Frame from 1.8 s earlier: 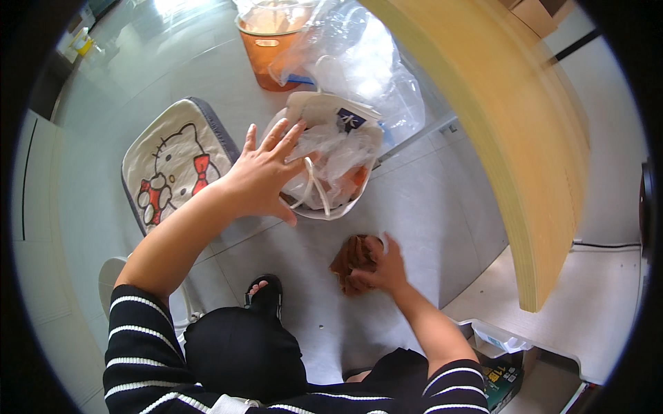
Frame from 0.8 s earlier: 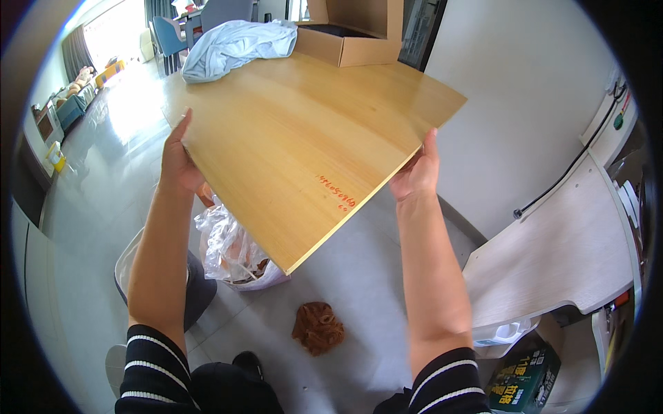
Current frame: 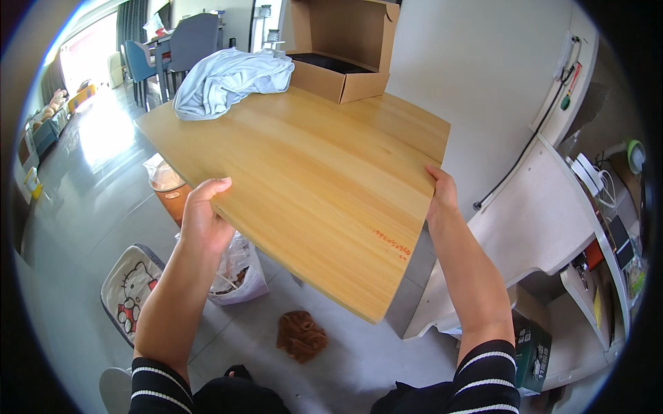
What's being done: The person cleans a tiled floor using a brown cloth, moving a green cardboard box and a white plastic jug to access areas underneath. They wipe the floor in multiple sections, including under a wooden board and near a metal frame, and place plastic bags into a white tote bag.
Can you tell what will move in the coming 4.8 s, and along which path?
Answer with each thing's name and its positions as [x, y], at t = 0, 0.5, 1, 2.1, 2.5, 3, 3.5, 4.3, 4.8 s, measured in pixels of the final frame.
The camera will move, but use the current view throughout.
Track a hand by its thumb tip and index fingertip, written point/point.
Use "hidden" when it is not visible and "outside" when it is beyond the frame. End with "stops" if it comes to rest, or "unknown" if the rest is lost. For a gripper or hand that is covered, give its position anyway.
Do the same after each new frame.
wooden folding table: [311, 171] [319, 187] [312, 187] [324, 164] stops
clear plastic bag with blue print: [190, 222] [190, 222] [190, 222] [190, 222] [238, 224] [149, 219] [89, 206] [274, 14] [287, 124]
left hand: [225, 180]/[232, 165] [225, 215]/[248, 192] [217, 227]/[250, 201] [144, 228]/[145, 207] [153, 258]/[155, 242] [196, 304]/[189, 242] [124, 253]/[132, 242] outside outside
right hand: [426, 165]/[416, 163] [470, 197]/[459, 194] [479, 224]/[471, 215] [246, 289]/[243, 267] [268, 256]/[271, 239] [231, 302]/[237, 295] [144, 293]/[133, 263] unknown

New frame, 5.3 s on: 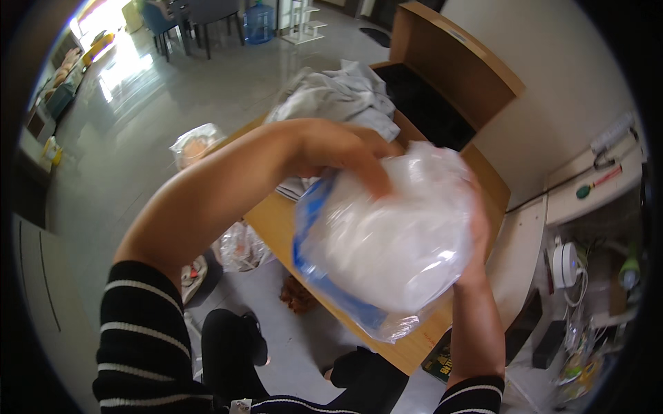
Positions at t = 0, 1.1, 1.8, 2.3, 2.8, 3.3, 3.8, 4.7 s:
clear plastic bag with blue print: [385, 238] [103, 266] [122, 304] outside hidden hidden hidden hidden
left hand: [387, 177]/[396, 155] [93, 258]/[110, 251] [117, 249]/[150, 242] outside unknown
right hand: [428, 228]/[447, 167] [129, 308]/[154, 295] outside/[293, 292] unknown

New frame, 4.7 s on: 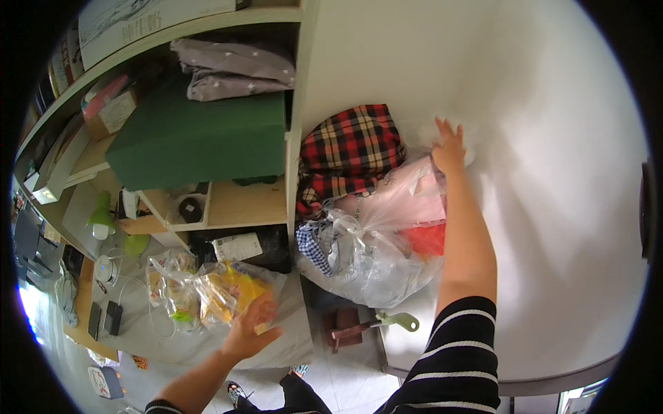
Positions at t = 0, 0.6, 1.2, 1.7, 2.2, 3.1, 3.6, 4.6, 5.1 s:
white tote bag stuffed with plastic: [104, 357] [104, 357] [104, 357] [104, 357] [104, 357] [104, 357] [125, 359] [58, 330] [62, 327]
left hand: [280, 333]/[269, 295] [173, 403]/[157, 378] outside unknown
right hand: [438, 147]/[437, 123] outside/[194, 398] [131, 410]/[121, 403] [79, 385]/[75, 382] [77, 374]/[74, 368] [102, 360]/[113, 364] [130, 373]/[137, 375] [67, 339]/[68, 337] [68, 334]/[69, 330]

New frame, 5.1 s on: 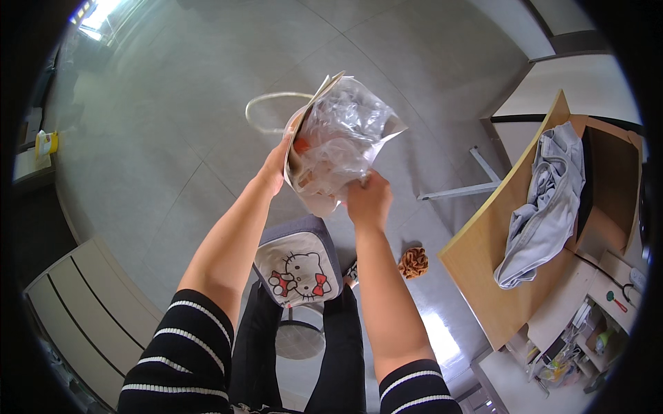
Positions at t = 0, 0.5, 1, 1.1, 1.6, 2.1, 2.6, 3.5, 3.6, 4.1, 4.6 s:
white tote bag stuffed with plastic: [337, 143] [333, 137] [336, 120] stops
Hello Kitty stool: [298, 264] [298, 264] [298, 264] [298, 264] [298, 264] [298, 261] [265, 202] [157, 232] [164, 229] hidden hidden
left hand: [291, 131]/[307, 142] [304, 136]/[297, 151] [277, 157]/[275, 156] [281, 168]/[278, 163] [280, 136]/[275, 131] [262, 231]/[249, 237] [225, 178]/[213, 188] [191, 276]/[182, 259] [209, 256]/[202, 242] [442, 249]/[461, 227] [379, 248]/[394, 247]
right hand: [357, 185]/[358, 167] [349, 168]/[347, 168] [373, 166]/[376, 160] [375, 180]/[380, 172] [369, 259]/[369, 256] [341, 269]/[339, 272] [300, 197]/[314, 203] [366, 283]/[366, 281] [375, 285]/[374, 284] [388, 261]/[390, 260] [394, 244]/[408, 244]

